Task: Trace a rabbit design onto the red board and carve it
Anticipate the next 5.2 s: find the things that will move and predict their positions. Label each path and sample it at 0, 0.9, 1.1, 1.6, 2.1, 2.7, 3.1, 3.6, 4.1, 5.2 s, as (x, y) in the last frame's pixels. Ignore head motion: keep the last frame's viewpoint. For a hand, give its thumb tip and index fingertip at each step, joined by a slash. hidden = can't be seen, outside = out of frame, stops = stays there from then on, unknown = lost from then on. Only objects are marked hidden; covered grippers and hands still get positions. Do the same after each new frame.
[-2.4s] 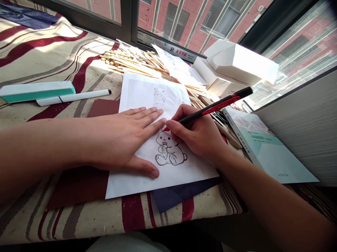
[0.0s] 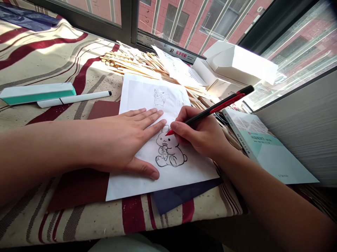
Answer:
black and red pen: (212, 110) (209, 117) (209, 116) stops
right hand: (163, 130)/(180, 130) (156, 139)/(175, 135) (157, 139)/(175, 136) (158, 138)/(174, 134) (159, 139)/(175, 136) stops

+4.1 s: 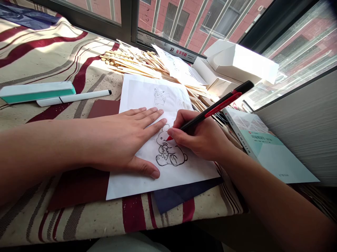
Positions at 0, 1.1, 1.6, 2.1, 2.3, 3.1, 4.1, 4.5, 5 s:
right hand: (162, 137)/(179, 135) (160, 137)/(177, 135) (165, 132)/(180, 132) (166, 132)/(181, 133) (166, 133)/(181, 133) (166, 131)/(180, 133) (164, 131)/(180, 132) (165, 131)/(181, 132) (157, 131)/(174, 132)

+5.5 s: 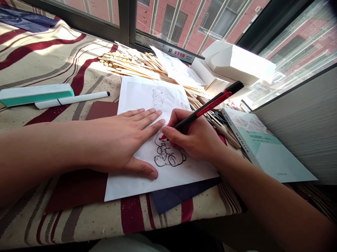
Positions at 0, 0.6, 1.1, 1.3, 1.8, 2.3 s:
black and red pen: (203, 110) (203, 112) (201, 110) (200, 110) (203, 118) (197, 118)
blue carbon paper: (181, 194) (181, 194) (181, 194) (181, 194) (181, 194) (205, 196)
left hand: (158, 175)/(160, 124) (156, 171)/(160, 123) (156, 173)/(160, 124) (157, 174)/(160, 123) (156, 173)/(163, 123) (165, 233)/(176, 169)
right hand: (157, 134)/(174, 133) (155, 134)/(172, 133) (157, 133)/(173, 132) (155, 134)/(172, 134) (192, 108)/(196, 112) (186, 116)/(195, 108)

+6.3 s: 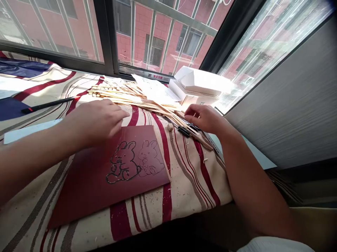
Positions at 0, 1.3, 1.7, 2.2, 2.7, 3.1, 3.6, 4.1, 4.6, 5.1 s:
small beige eraser: (170, 127) (170, 127) (170, 127) (166, 127) (166, 126) (154, 139) (150, 139) (147, 144) (145, 145) (146, 146)
black-handled thin carving tool: (191, 126) (192, 108) (202, 110) hidden hidden hidden hidden hidden hidden hidden
left hand: (120, 120)/(122, 122) (128, 138)/(134, 133) (129, 141)/(136, 135) (129, 142)/(133, 137) (127, 144)/(132, 138) (128, 145)/(133, 139) (129, 145)/(133, 141) stops
right hand: (183, 118)/(184, 120) (185, 116)/(181, 103) (203, 83)/(203, 109) (167, 127)/(168, 126) (167, 129)/(166, 125) (155, 143)/(149, 141) (153, 141)/(149, 142) (150, 145)/(145, 146) (151, 146)/(146, 147) (150, 146)/(146, 150)

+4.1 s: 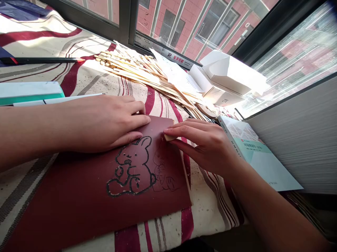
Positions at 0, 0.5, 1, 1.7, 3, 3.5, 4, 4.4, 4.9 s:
small beige eraser: (170, 137) (168, 138) (170, 140) (172, 133) (192, 129) (190, 163) (181, 179) (178, 177) (177, 172)
right hand: (171, 138)/(164, 139) (171, 140)/(164, 141) (171, 140)/(164, 144) (172, 136)/(167, 135) (190, 131)/(186, 132) (193, 165)/(189, 169) (183, 175)/(182, 184) (181, 170)/(180, 179) (178, 167)/(177, 173)

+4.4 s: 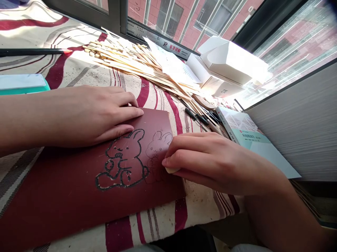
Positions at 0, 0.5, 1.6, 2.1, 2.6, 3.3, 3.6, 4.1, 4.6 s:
small beige eraser: (172, 169) (171, 164) (193, 119) (181, 140) (181, 140) (181, 140) (181, 140) (181, 140) hidden
black-handled thin carving tool: (202, 120) (202, 120) (202, 120) (202, 120) (213, 113) (288, 100) (206, 124) (186, 139) hidden
black-handled carving knife: (191, 113) (191, 113) (191, 113) (191, 113) (191, 113) (191, 113) (191, 113) (199, 104) (164, 119)
left hand: (134, 123)/(139, 119) (133, 125)/(139, 119) (133, 123)/(140, 118) (129, 123)/(139, 118) (130, 123)/(140, 118) (131, 125)/(139, 119) (130, 123)/(139, 117) (131, 125)/(140, 119) (134, 127)/(133, 125)
right hand: (173, 161)/(173, 170) (170, 159)/(170, 165) (196, 122)/(191, 120) (210, 110)/(210, 112) (199, 118)/(198, 119) (279, 85)/(281, 93) (203, 122)/(207, 123) (200, 111)/(203, 112) unknown

